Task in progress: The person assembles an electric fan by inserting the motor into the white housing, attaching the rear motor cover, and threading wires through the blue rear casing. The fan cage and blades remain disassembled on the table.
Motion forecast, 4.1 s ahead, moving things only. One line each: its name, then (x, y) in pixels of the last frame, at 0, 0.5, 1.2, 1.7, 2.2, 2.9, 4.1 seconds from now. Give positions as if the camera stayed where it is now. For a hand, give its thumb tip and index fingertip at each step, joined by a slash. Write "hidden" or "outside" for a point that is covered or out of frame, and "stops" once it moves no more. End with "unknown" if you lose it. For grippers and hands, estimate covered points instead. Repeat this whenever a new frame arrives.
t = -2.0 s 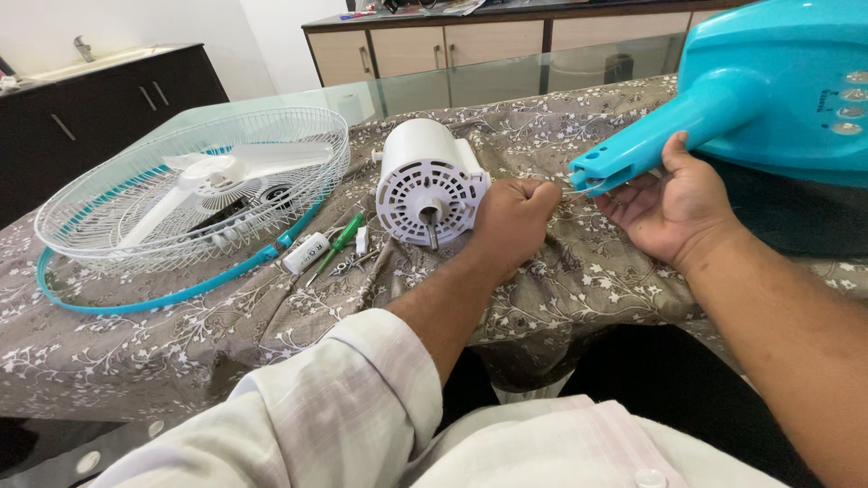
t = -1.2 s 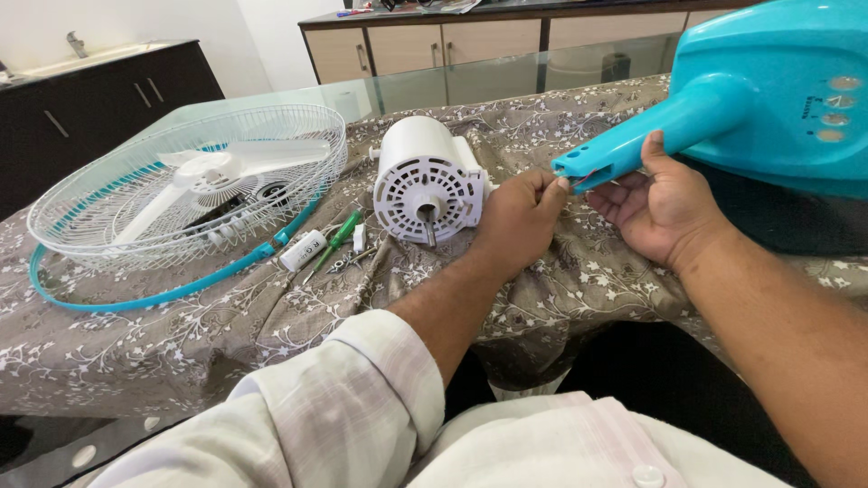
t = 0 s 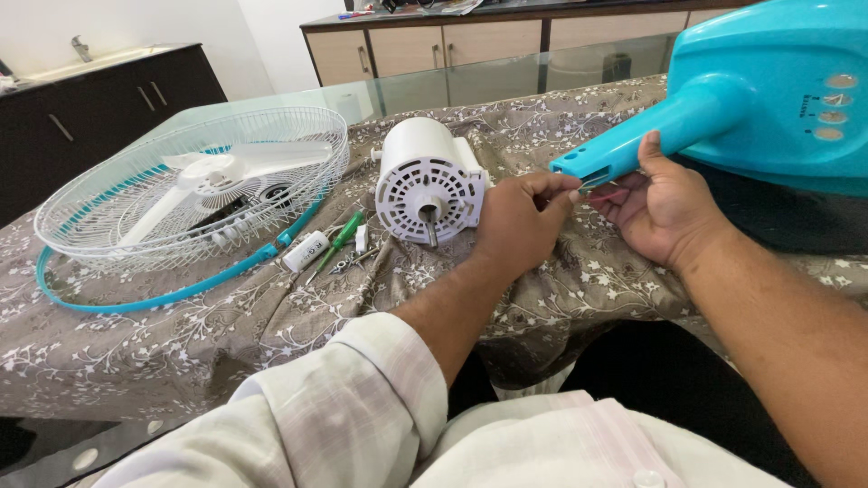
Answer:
bundle of thin coloured wires: (593, 187) (566, 184) (566, 180) (594, 183) (595, 185) (585, 178) (591, 180)
left hand: (575, 197)/(574, 189) (571, 195)/(560, 184) (561, 182)/(559, 186) (585, 198)/(573, 189) (582, 200)/(582, 193) (566, 190)/(567, 188) (581, 197)/(586, 188)

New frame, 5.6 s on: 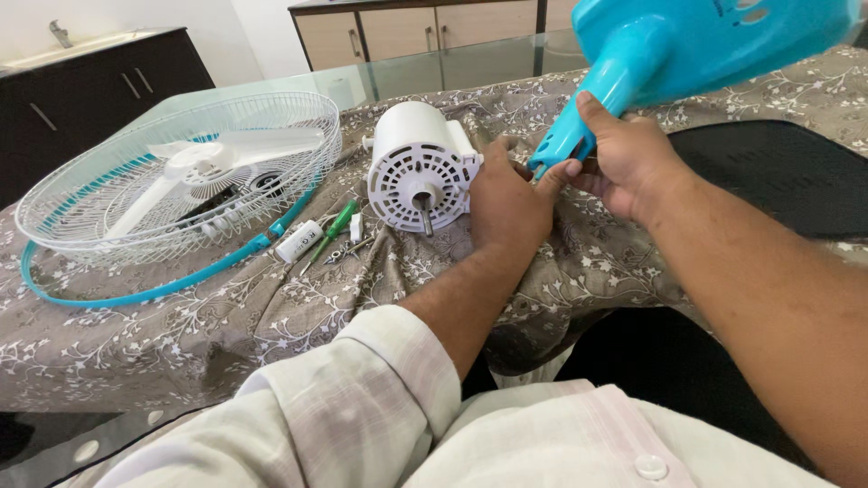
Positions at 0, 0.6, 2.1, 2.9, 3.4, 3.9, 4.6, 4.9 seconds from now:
turquoise fan base with neck: (660, 43) (663, 67) (664, 64) (649, 63) (710, 66) (698, 68) (706, 65) (707, 65)
left hand: (579, 169)/(511, 145) (576, 171)/(543, 137) (587, 186)/(547, 136) (581, 183)/(538, 178) (559, 167)/(547, 171) (570, 166)/(548, 170) (586, 183)/(564, 163) (586, 183)/(562, 160)
right hand: (584, 95)/(578, 118) (596, 140)/(571, 143) (592, 139)/(583, 122) (603, 119)/(581, 129) (582, 134)/(585, 125) (626, 121)/(587, 135) (607, 139)/(610, 144) (595, 150)/(590, 153)

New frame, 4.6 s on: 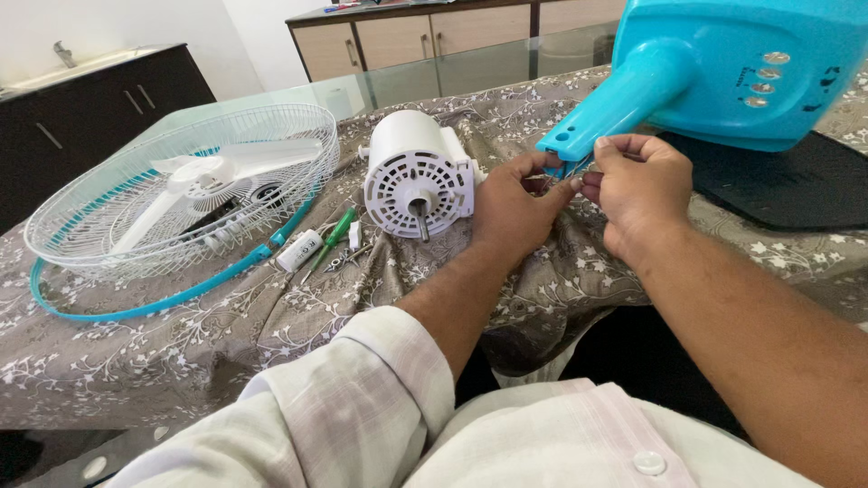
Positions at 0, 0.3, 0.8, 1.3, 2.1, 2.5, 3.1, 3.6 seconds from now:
bundle of thin coloured wires: (579, 167) (571, 171) (565, 170) (588, 167) (597, 154) (597, 158) (607, 168) (611, 170)
left hand: (579, 185)/(557, 166) (579, 186)/(555, 163) (561, 186)/(547, 170) (573, 174)/(577, 174) (560, 164)/(562, 180) (569, 171)/(565, 203) (577, 174)/(562, 204) (585, 178)/(569, 185)
right hand: (598, 142)/(601, 147) (587, 153)/(582, 156) (595, 144)/(584, 157) (612, 159)/(607, 151) (573, 166)/(564, 171) (586, 164)/(575, 176) (594, 164)/(586, 174) (589, 169)/(582, 177)

